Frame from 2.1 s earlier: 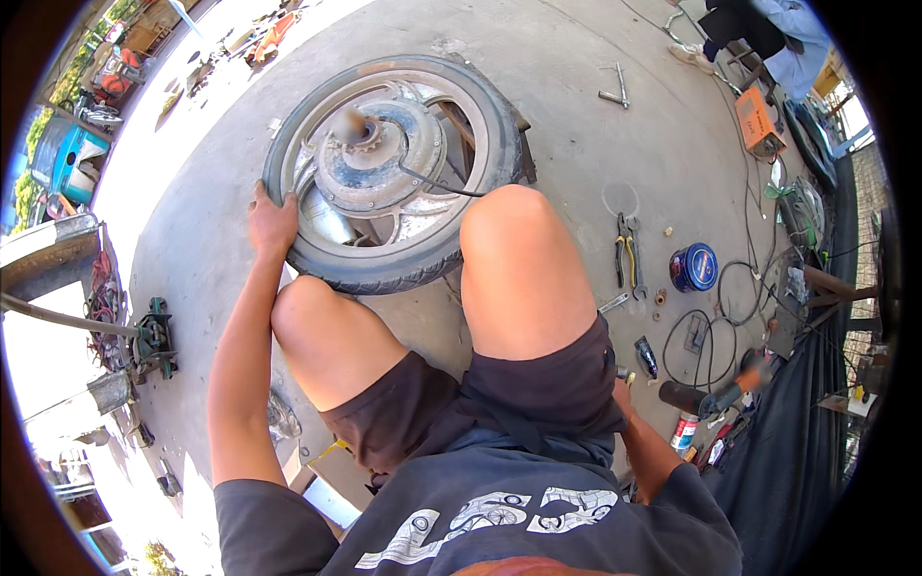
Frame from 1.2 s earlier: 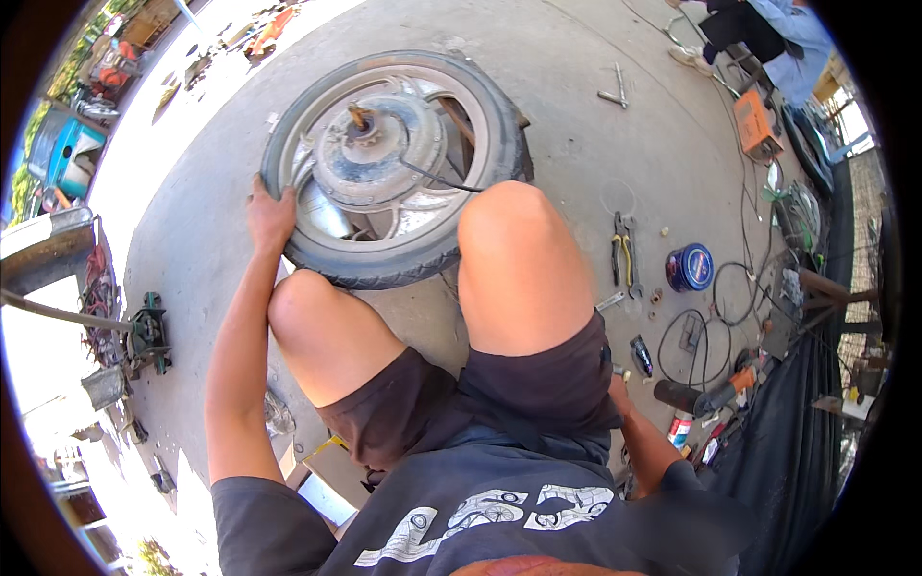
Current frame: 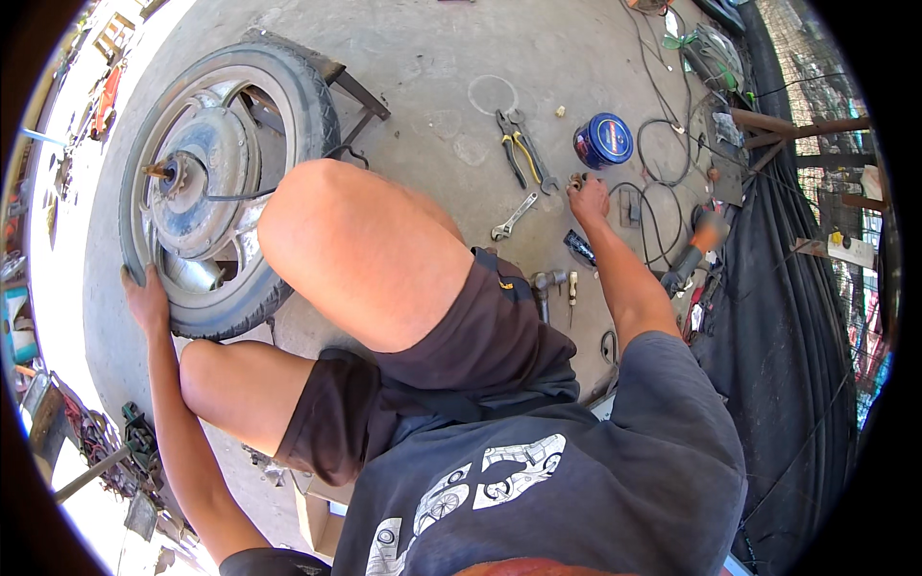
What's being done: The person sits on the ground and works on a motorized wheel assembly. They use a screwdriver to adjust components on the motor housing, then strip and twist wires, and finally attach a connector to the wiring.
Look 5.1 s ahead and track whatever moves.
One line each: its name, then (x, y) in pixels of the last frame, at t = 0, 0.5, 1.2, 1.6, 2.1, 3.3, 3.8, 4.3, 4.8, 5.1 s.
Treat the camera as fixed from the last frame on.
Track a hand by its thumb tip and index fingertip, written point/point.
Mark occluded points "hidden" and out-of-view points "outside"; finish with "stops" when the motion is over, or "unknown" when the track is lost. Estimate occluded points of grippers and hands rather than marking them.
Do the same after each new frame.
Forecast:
motor cable with colored wire ends: (254, 196) (254, 196) (254, 196) (254, 196) (254, 196) (254, 196) (292, 181) (349, 130) (209, 148) (106, 245)
left hand: (149, 263)/(122, 267) (147, 263)/(121, 266) (146, 264)/(120, 267) (147, 265)/(121, 268) (147, 266)/(121, 270) (153, 264)/(124, 267) (155, 262)/(125, 265) (158, 261)/(128, 263) (141, 262)/(117, 263) (81, 241)/(110, 210)
right hand: (570, 188)/(584, 181) (579, 190)/(588, 188) (574, 185)/(585, 185) (582, 184)/(590, 178) (573, 179)/(580, 174) (432, 203)/(428, 209) (366, 153)/(355, 182) (426, 99)/(442, 121) (283, 10)/(309, 33) (153, 283)/(167, 277)

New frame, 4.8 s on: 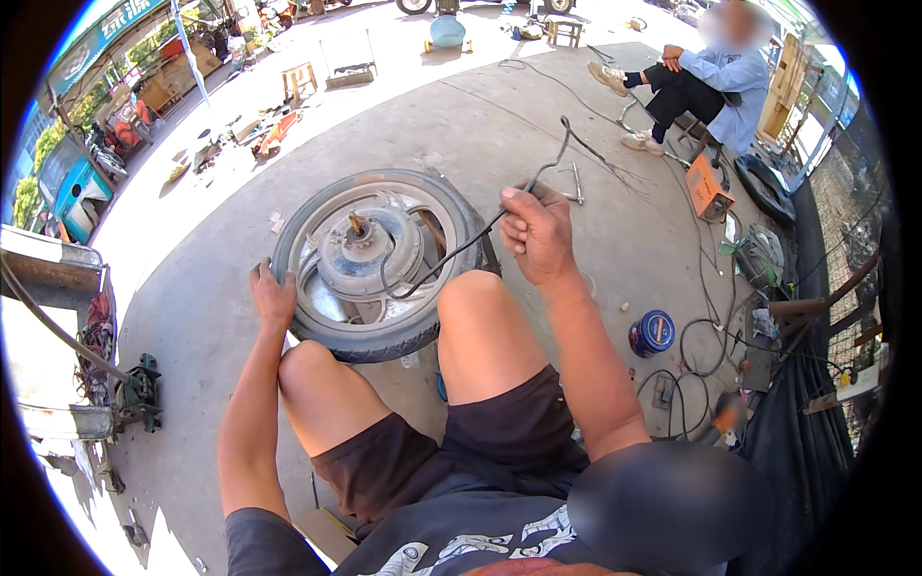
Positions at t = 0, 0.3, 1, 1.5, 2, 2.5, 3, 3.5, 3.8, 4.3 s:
motor cable with colored wire ends: (483, 233) (402, 232) (360, 311) (399, 339) (407, 353) (400, 367) (399, 370) (410, 373) (402, 381) (390, 389)
left hand: (285, 270)/(263, 255) (302, 214)/(322, 217) (282, 166)/(301, 175) (320, 234)/(347, 229) (321, 254)/(349, 246) (320, 270)/(347, 261) (313, 278)/(336, 269) (319, 285)/(336, 273) (343, 283)/(329, 229) (337, 271)/(326, 256)
right hand: (508, 191)/(514, 208) (382, 271)/(387, 276) (403, 398)/(412, 382) (426, 222)/(428, 196) (437, 183)/(415, 177) (416, 226)/(409, 233) (443, 197)/(425, 219) (413, 178)/(406, 213) (344, 187)/(349, 221) (345, 190)/(354, 233)

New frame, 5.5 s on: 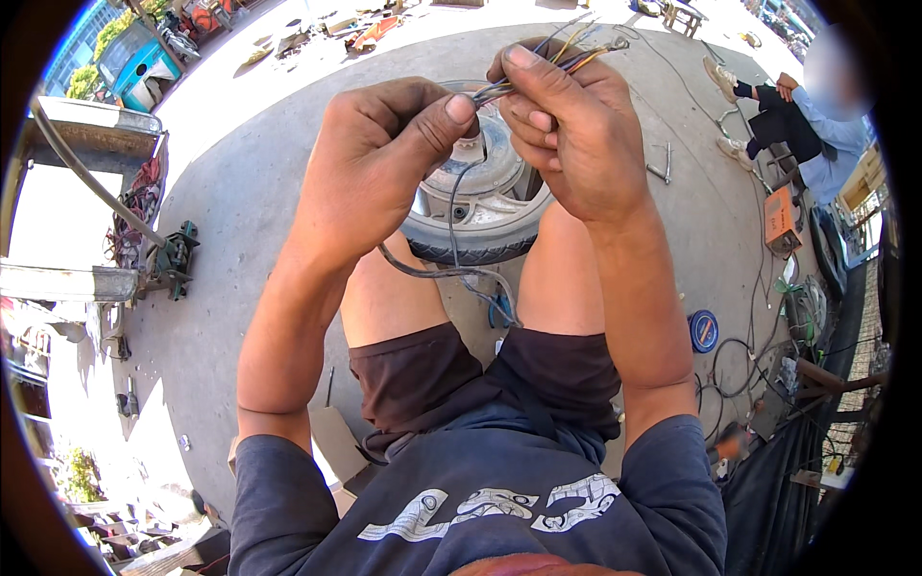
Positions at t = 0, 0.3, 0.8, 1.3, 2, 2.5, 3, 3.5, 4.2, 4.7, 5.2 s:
motor cable with colored wire ends: (475, 271) (481, 275) (472, 292) (475, 318) (478, 312) (484, 323) (490, 325) (484, 325) (484, 327) stops
flat metal washer: hidden hidden hidden hidden (544, 164) (536, 189) (532, 200) (516, 195) (536, 190) (545, 173) (534, 178)
rusty flanged axle nut: hidden hidden hidden hidden (546, 165) (539, 191) (535, 202) (544, 224) hidden hidden hidden
left hand: (473, 99)/(469, 127) (468, 114)/(466, 138) (474, 130)/(474, 117) (483, 133)/(493, 75) (530, 181)/(531, 142) (527, 209)/(524, 179) (531, 210)/(523, 183) (511, 205)/(508, 176) (498, 182)/(493, 178) (503, 189)/(498, 181) (505, 200)/(502, 190)
right hand: (524, 52)/(496, 79) (516, 59)/(501, 98) (526, 68)/(507, 99) (510, 95)/(493, 113) (584, 99)/(507, 109) (586, 123)/(502, 131) (587, 138)/(502, 136) (566, 183)/(531, 185) (556, 190)/(537, 178) (565, 185)/(552, 163) (551, 189)/(541, 161)

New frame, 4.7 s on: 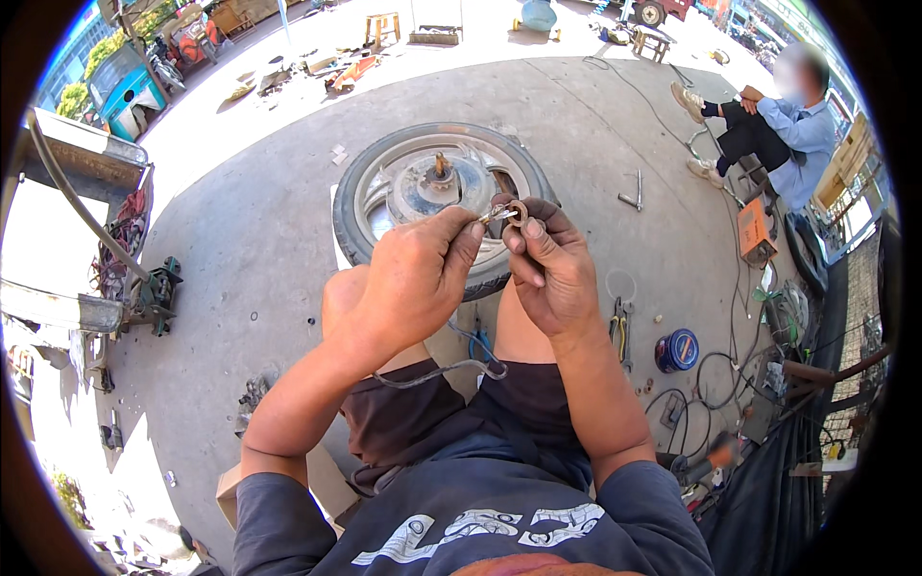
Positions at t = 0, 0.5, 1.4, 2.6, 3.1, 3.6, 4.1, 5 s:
motor cable with colored wire ends: (464, 363) (461, 366) (457, 371) (454, 368) (457, 370) (460, 372) (463, 381) (467, 394)
flat metal washer: (516, 213) (506, 218) (495, 230) (495, 232) (493, 234) (492, 241) (486, 243) (477, 256)
left hand: (477, 230)/(472, 222) (479, 241)/(476, 231) (482, 229)/(473, 254) (483, 237)/(458, 260) (483, 243)/(473, 247) (488, 252)/(481, 229) (476, 258)/(483, 240) (458, 253)/(479, 249)
right hand: (535, 223)/(523, 203) (522, 227)/(512, 202) (512, 240)/(503, 213) (503, 239)/(501, 218) (503, 242)/(496, 218) (506, 252)/(495, 223) (496, 253)/(491, 225) (485, 269)/(481, 239)

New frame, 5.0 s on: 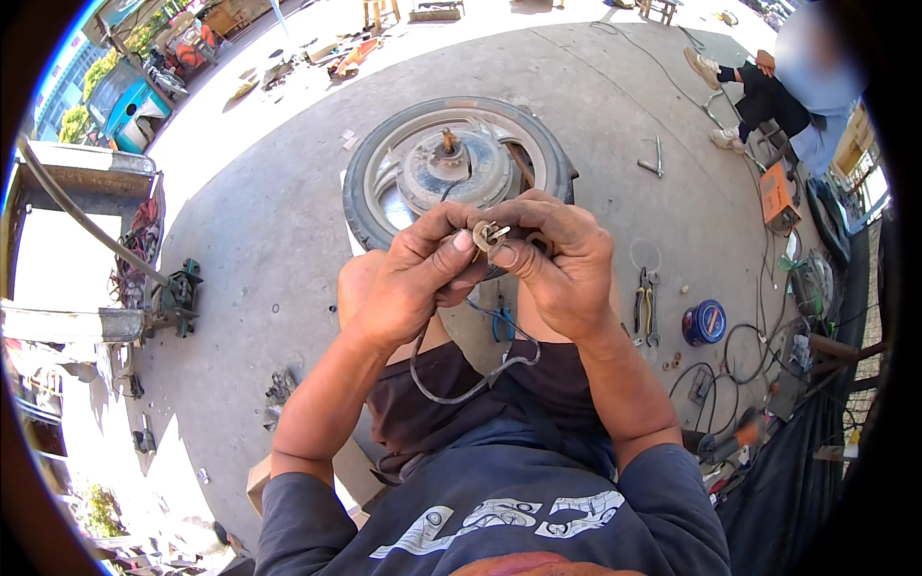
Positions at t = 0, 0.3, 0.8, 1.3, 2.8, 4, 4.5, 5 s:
motor cable with colored wire ends: (481, 384) (482, 381) (482, 376) (481, 382) (479, 366) stops
flat metal washer: (486, 236) (486, 241) (485, 252) (484, 245) (499, 229) (522, 215) (524, 210) (520, 204)
left hand: (465, 235)/(488, 228) (469, 240)/(487, 230) (482, 253)/(494, 248) (465, 253)/(487, 233) (486, 227)/(485, 229) (473, 240)/(475, 236) (465, 217)/(485, 242) (471, 217)/(500, 249)
right hand: (494, 250)/(488, 218) (493, 252)/(489, 224) (495, 263)/(489, 232) (499, 252)/(488, 227) (523, 211)/(492, 219) (537, 208)/(523, 225) (535, 210)/(523, 218) (530, 210)/(523, 208)

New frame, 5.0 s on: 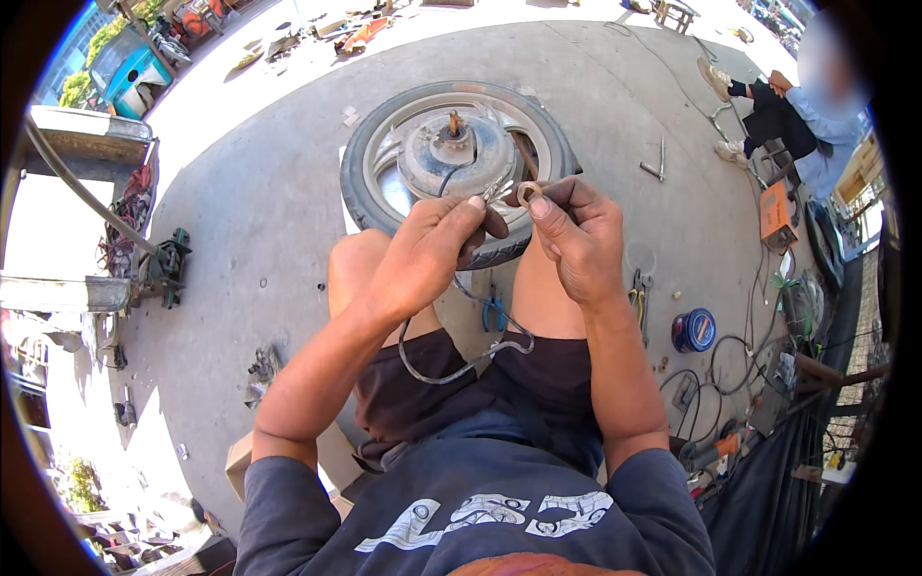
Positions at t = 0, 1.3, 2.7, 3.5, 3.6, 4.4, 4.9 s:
flat metal washer: (529, 193) (509, 200) (514, 209) (506, 217) (502, 218) (490, 226) (489, 227)
rusty flanged axle nut: hidden hidden hidden (563, 233) (562, 236) (556, 249) (551, 247)
left hand: (477, 202)/(504, 237) (499, 202)/(495, 235) (502, 214)/(486, 231) (499, 224)/(486, 242) (491, 220)/(491, 237) (477, 220)/(489, 225) (484, 226)/(495, 227)
right hand: (538, 200)/(531, 197) (517, 216)/(513, 186) (519, 225)/(518, 194) (509, 235)/(512, 203) (505, 239)/(509, 204) (497, 246)/(499, 215) (495, 245)/(495, 219)

